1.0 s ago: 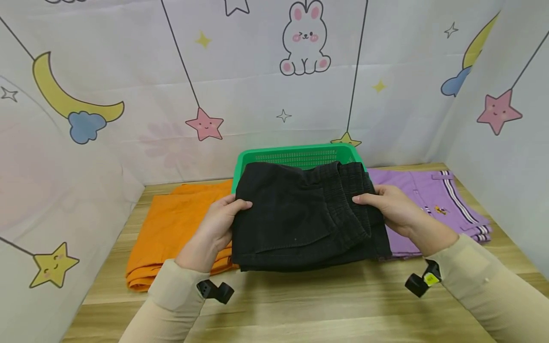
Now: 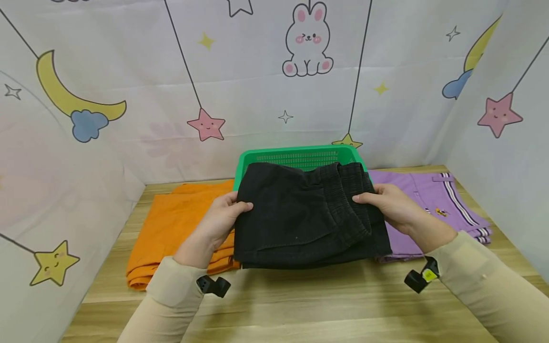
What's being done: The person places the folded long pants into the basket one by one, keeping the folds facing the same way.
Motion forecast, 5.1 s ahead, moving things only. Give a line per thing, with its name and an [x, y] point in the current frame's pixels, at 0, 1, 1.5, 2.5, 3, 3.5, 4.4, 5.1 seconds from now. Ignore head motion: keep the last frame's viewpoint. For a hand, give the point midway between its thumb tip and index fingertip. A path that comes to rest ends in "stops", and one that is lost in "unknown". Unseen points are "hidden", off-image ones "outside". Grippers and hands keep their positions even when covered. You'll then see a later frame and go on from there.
folded black pants: [307, 215] [308, 210] [307, 207] [309, 205] [309, 203] [308, 200] [307, 197] [307, 195]
left hand: [250, 198] [250, 194] [249, 193] [251, 191] [251, 190] [250, 189] [249, 186] [250, 184]
right hand: [346, 198] [346, 193] [344, 190] [345, 187] [345, 184] [343, 182] [341, 179] [341, 176]

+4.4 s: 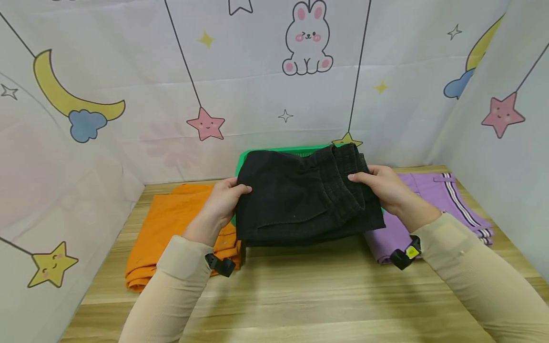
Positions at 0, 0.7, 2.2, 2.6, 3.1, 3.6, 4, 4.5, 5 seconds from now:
folded black pants: [305, 195] [306, 194] [307, 185] [307, 182] [308, 177] [308, 173] [307, 173] [305, 174] [304, 177]
left hand: [248, 184] [249, 182] [251, 175] [251, 173] [252, 168] stops
right hand: [340, 178] [341, 175] [339, 165] [339, 162] [341, 159] [342, 157] [340, 156] [336, 159] [335, 164]

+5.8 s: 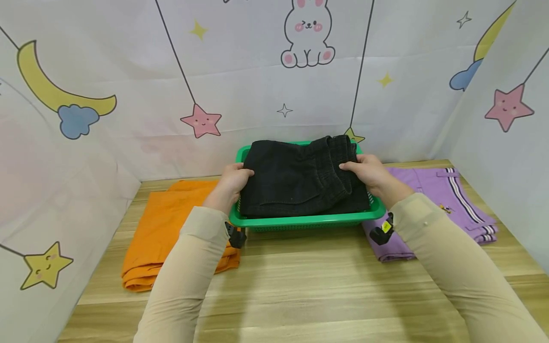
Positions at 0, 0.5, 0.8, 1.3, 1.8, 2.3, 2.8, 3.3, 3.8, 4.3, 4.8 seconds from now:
folded black pants: [303, 178] [303, 180] [302, 181] [302, 183] [302, 187] stops
left hand: [248, 168] [248, 169] [248, 170] [255, 174] [259, 176] [258, 175] [258, 175] [251, 176] [249, 179] [248, 182] [246, 188]

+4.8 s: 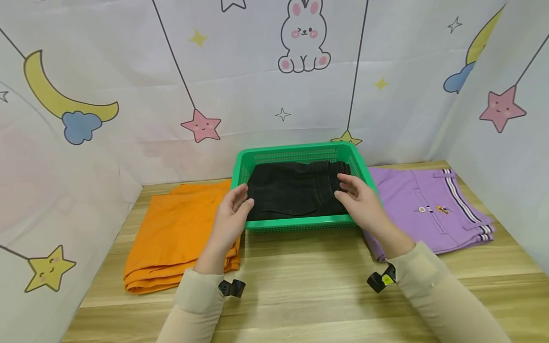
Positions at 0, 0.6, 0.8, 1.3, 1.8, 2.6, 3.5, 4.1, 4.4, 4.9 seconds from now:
left hand: [245, 190] [232, 197] [229, 198] [211, 209] [203, 213] [192, 222] [189, 228] [186, 230] [184, 231] [180, 232]
right hand: [331, 182] [333, 186] [333, 187] [331, 190] [324, 198] [323, 209] [294, 225] [285, 230] [281, 233] [277, 239]

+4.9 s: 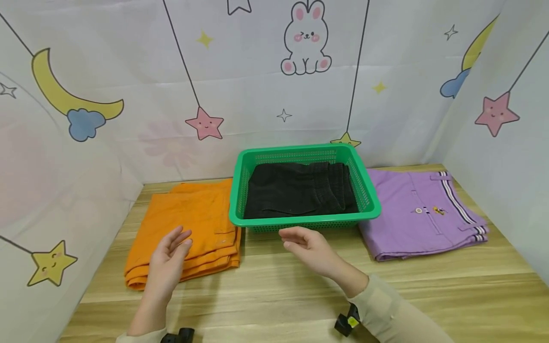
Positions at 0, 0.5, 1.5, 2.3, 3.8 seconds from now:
left hand: [182, 229] [179, 229] [171, 229] [165, 230] [152, 234]
right hand: [277, 236] [274, 237] [265, 239] [260, 236] [245, 239]

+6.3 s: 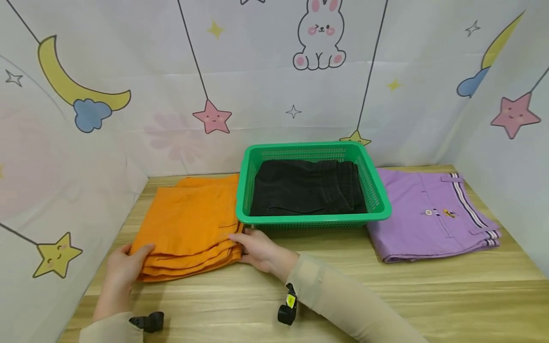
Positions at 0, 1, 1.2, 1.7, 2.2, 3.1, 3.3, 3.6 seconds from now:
right hand: [227, 231] [218, 229] [213, 228] [213, 227] [215, 226] [213, 227] [210, 229] [208, 230]

